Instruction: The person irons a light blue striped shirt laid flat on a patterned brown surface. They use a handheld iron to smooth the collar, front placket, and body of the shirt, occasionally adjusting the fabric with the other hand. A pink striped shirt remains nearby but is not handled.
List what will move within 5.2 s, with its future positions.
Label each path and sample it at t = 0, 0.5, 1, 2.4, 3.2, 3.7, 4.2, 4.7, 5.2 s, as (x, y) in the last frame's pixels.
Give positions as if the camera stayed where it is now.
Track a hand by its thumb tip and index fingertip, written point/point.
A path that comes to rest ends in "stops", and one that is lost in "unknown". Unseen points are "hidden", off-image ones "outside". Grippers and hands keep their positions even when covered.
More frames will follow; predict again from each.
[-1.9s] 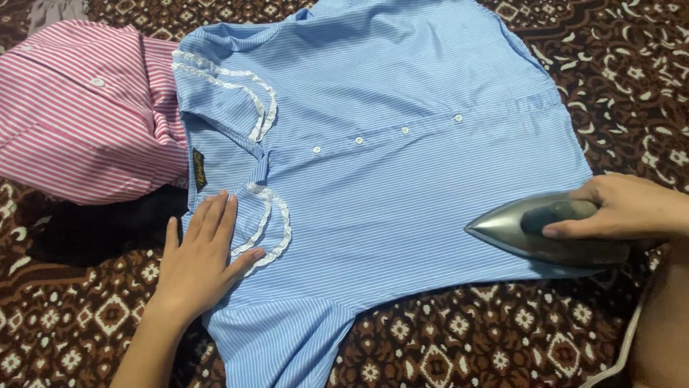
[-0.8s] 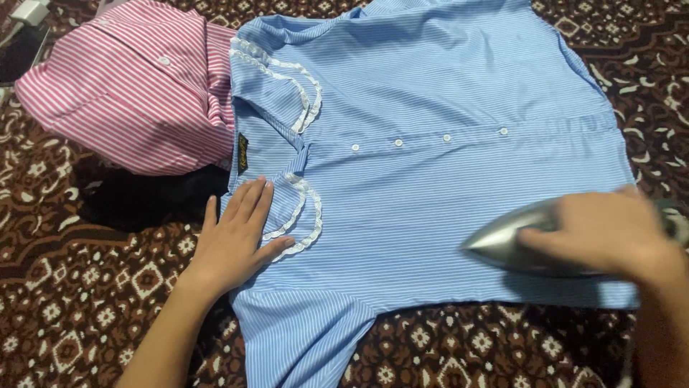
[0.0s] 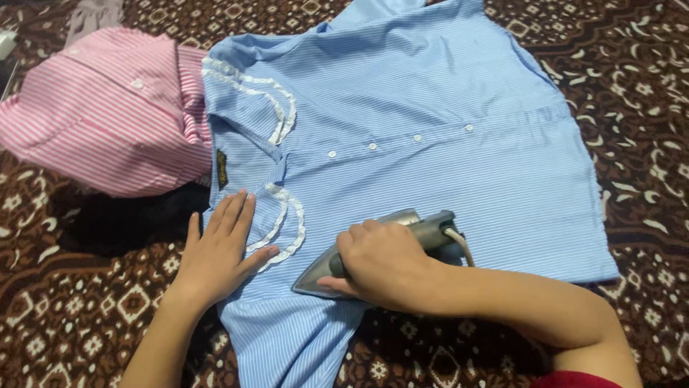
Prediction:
grey metal clothes iron: (382, 257) (560, 234) (462, 226) (540, 187) (461, 177) (561, 183) (377, 208) (407, 192) (529, 156)
left hand: (276, 249)/(254, 200) (277, 249)/(254, 199) (278, 249)/(253, 197) (228, 204)/(225, 201) (226, 207)/(225, 202) stops
right hand: (327, 285)/(358, 252) (516, 236)/(541, 229) (430, 244)/(439, 220) (513, 169)/(536, 164) (422, 171)/(435, 149) (535, 163)/(566, 158) (332, 230)/(346, 199) (368, 216)/(377, 179) (482, 142)/(522, 139)

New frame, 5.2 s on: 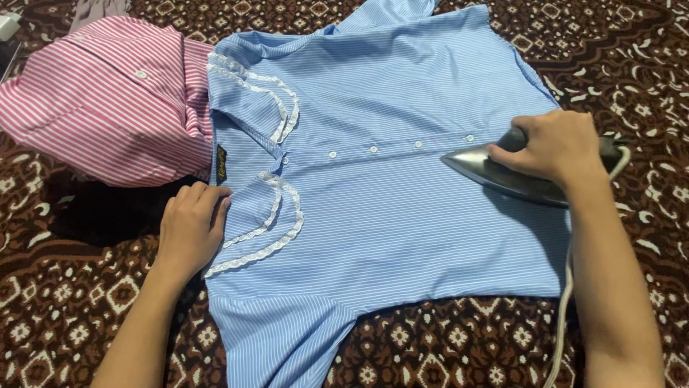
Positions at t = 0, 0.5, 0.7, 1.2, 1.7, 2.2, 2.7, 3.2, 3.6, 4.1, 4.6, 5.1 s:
grey metal clothes iron: (530, 168) (358, 181) (350, 180) (533, 164) (487, 166) (363, 177) (514, 183) (556, 155) (553, 139) (541, 110) (550, 112) (563, 111)
right hand: (485, 152)/(524, 151) (305, 183)/(326, 159) (291, 187)/(312, 157) (485, 144)/(526, 139) (436, 155)/(464, 138) (312, 172)/(336, 154) (463, 161)/(501, 159) (525, 116)/(561, 135) (534, 97)/(568, 113) (531, 67)/(578, 62) (544, 72)/(590, 61) (550, 69)/(599, 61)

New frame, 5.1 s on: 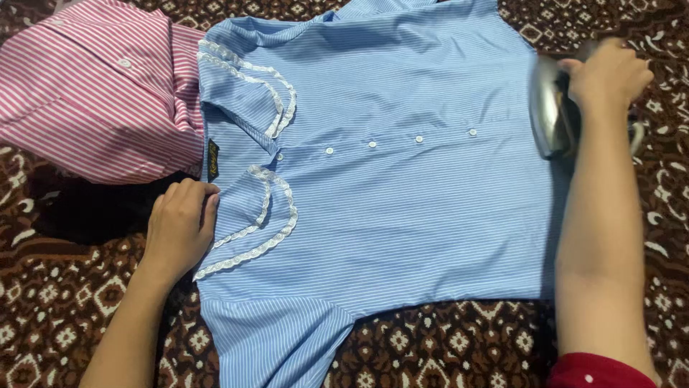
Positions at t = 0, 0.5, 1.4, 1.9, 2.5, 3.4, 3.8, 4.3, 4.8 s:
grey metal clothes iron: (571, 106) (583, 114) (394, 98) (453, 90) (425, 98) (493, 88) (488, 89) (389, 83) (522, 69)
left hand: (216, 200)/(214, 194) (217, 198)/(215, 194) (217, 196)/(213, 192) (266, 131)/(246, 102) (244, 126)/(232, 113) (248, 130)/(232, 117) (250, 130)/(235, 106) stops
right hand: (558, 62)/(610, 54) (558, 69)/(598, 75) (347, 98)/(368, 77) (406, 80)/(433, 74) (380, 86)/(403, 84) (446, 69)/(475, 59) (449, 85)/(471, 66) (347, 64)/(365, 35) (493, 34)/(530, 9)

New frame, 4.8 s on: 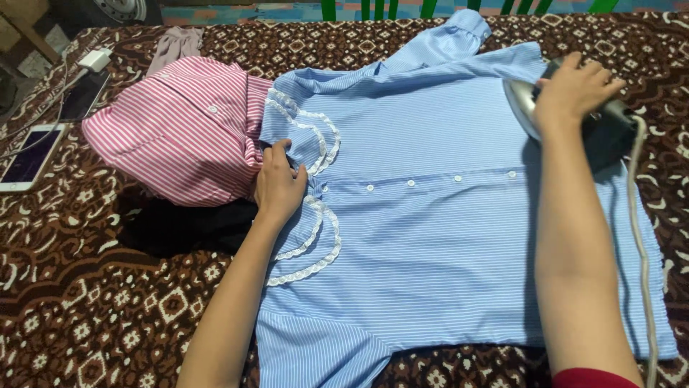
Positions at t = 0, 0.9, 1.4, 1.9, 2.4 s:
grey metal clothes iron: (565, 113) (561, 114) (591, 113) (679, 103) outside
right hand: (534, 81)/(572, 58) (543, 81)/(569, 68) (581, 76)/(623, 80) outside outside

